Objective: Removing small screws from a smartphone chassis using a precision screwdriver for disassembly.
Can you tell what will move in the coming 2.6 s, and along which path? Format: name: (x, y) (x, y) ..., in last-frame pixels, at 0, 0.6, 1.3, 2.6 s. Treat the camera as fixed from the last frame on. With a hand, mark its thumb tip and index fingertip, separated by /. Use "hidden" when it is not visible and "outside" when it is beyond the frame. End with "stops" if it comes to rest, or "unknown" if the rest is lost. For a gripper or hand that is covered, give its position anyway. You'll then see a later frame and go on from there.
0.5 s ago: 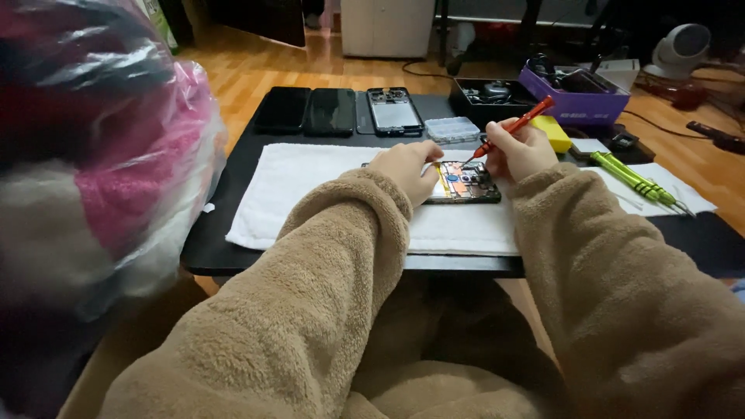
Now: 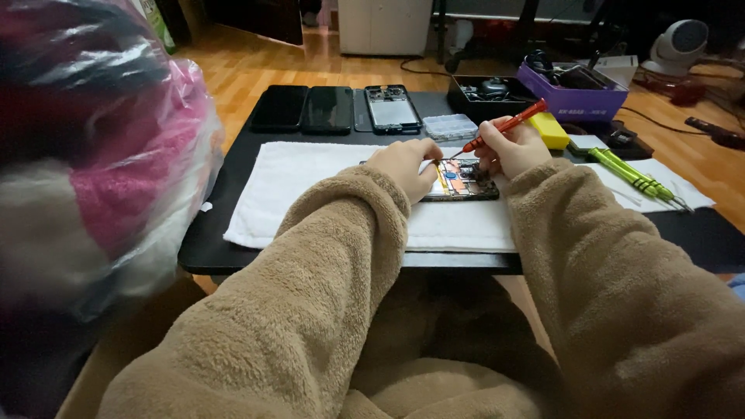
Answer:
small round blue phone component: (452, 176) (452, 176) (452, 176) (467, 205)
left hand: (433, 169)/(440, 162) (436, 174)/(442, 164) (441, 171)/(442, 166) (465, 197)/(456, 187)

